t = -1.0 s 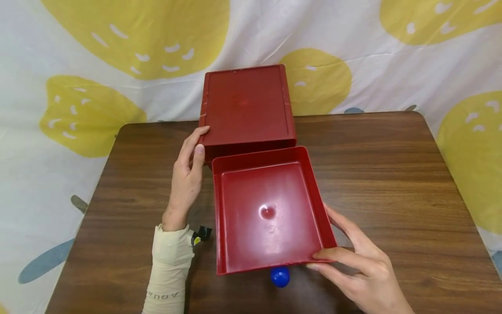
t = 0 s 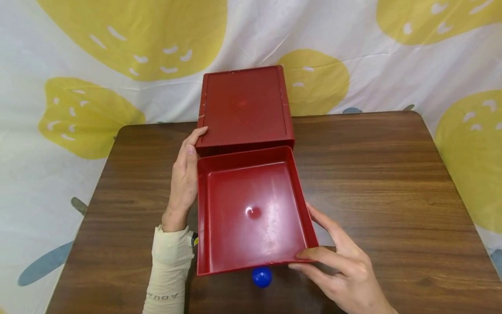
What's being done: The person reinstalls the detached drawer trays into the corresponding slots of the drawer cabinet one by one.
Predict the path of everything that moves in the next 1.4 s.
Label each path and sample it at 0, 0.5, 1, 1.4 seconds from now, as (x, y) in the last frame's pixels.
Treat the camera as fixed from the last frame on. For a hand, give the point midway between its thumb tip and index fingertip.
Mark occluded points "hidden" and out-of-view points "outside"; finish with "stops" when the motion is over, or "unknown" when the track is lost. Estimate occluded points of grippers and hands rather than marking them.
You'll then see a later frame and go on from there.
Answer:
red drawer tray with blue knob: (254, 211) (255, 205) (252, 196) (251, 189)
right hand: (295, 258) (294, 254) (288, 244) (285, 236)

